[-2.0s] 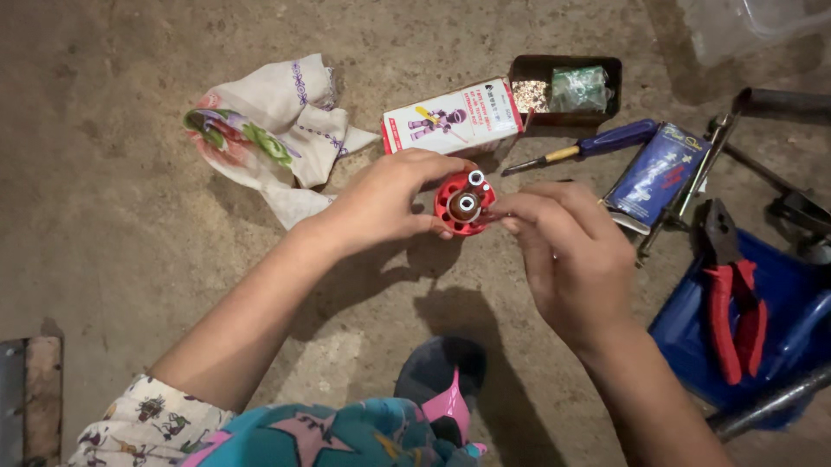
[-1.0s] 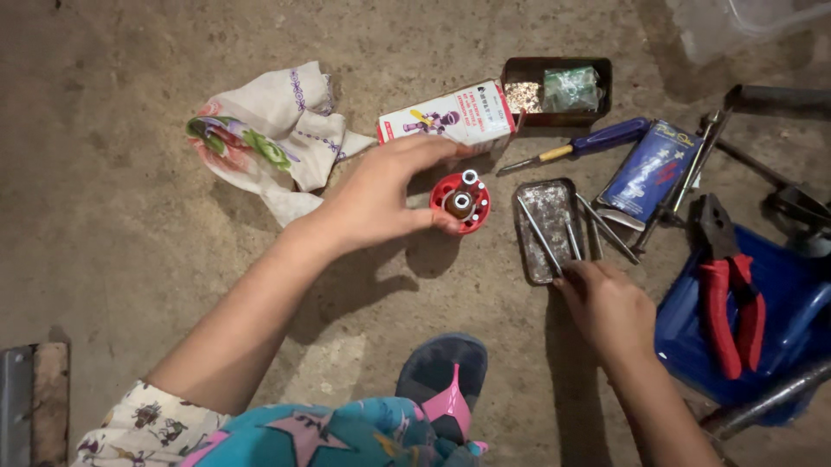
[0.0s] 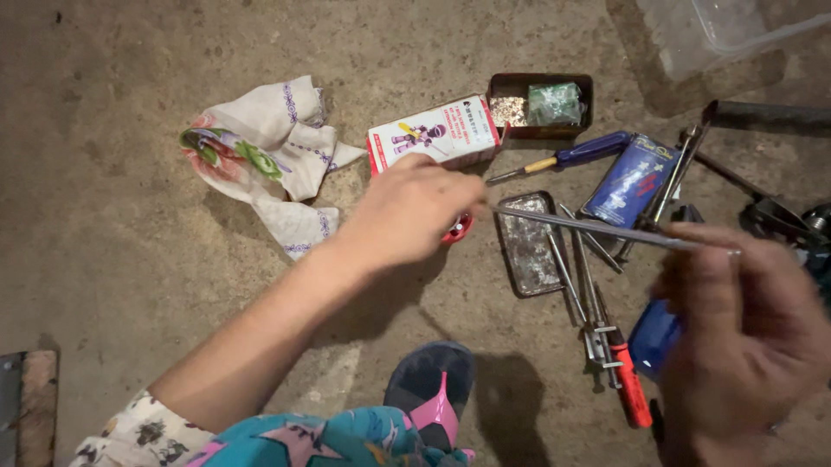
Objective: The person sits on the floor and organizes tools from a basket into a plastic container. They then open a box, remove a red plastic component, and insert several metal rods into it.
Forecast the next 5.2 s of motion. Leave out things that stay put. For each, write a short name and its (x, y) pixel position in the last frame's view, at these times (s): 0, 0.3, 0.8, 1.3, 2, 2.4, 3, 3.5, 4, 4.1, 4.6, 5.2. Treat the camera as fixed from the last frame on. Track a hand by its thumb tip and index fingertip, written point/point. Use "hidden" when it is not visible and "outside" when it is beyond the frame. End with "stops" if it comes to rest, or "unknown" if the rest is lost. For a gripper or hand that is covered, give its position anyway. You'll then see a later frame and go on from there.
thin steel rod: (617, 231) (593, 225) (426, 144) (419, 149) (437, 163) (435, 172) (442, 187) hidden hidden hidden hidden (436, 193)
thin steel rod: (566, 275) (566, 275) (566, 275) (566, 275) (566, 275) (566, 275) (566, 275) (570, 257) (520, 244) (520, 249) (506, 189) (416, 171)
left hand: (457, 210)/(477, 201) (465, 202)/(495, 181) (438, 157)/(432, 145) (427, 160)/(424, 152) (439, 180)/(431, 167) (443, 181)/(437, 171) (443, 176)/(439, 164) (458, 174)/(456, 160) (520, 263)/(544, 222) (527, 267)/(541, 229) (504, 188)/(516, 188) (421, 174)/(416, 164)
right hand: (703, 247)/(682, 238) (627, 233)/(635, 212) (640, 232)/(670, 187) (675, 249)/(698, 211) (678, 245)/(705, 204) (672, 246)/(701, 206) (596, 292)/(605, 268) (590, 294)/(599, 282) (531, 263)/(535, 243) (531, 250)/(536, 232) (557, 246)/(555, 222) (595, 249)/(601, 239)

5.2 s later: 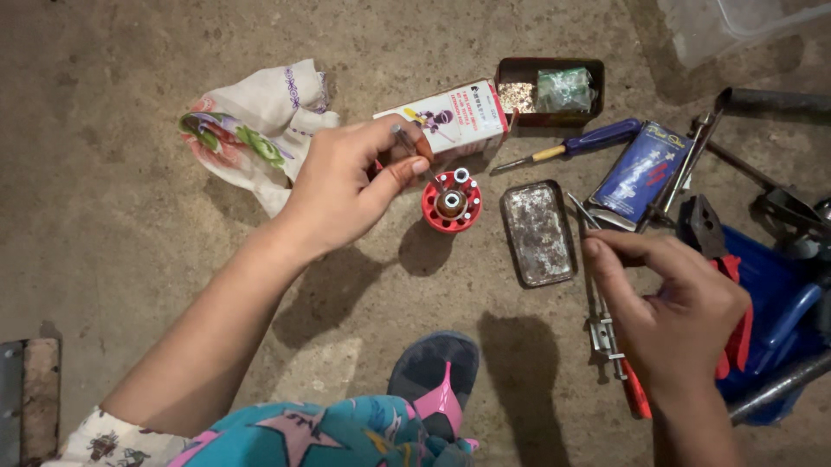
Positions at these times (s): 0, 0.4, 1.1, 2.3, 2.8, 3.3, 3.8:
thin steel rod: (418, 158) (420, 168) (420, 186) (420, 197) stops
thin steel rod: (584, 213) (584, 213) (584, 213) (551, 302) (762, 223) (527, 241) (445, 185)
left hand: (422, 163)/(417, 152) (428, 178)/(416, 163) (418, 182)/(413, 172) (534, 319)/(511, 286) (447, 200)/(467, 187) (475, 243)/(481, 221) (438, 213)/(431, 193)
right hand: (598, 240)/(604, 230) (611, 237)/(614, 228) (743, 223)/(736, 220) (544, 293)/(547, 288) outside/(822, 287) (522, 252)/(533, 235) (576, 267)/(565, 252)

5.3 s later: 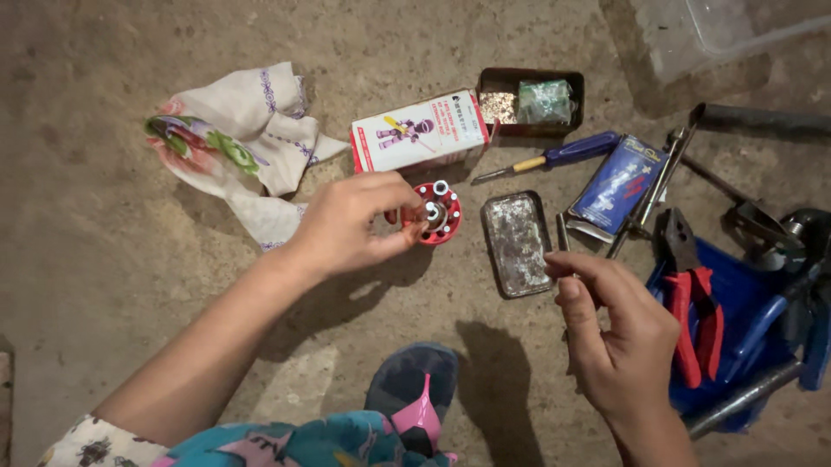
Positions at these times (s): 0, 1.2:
white and red cardboard box: (419, 134) (385, 42)
left hand: (414, 230)/(414, 214) (350, 98)/(355, 102)

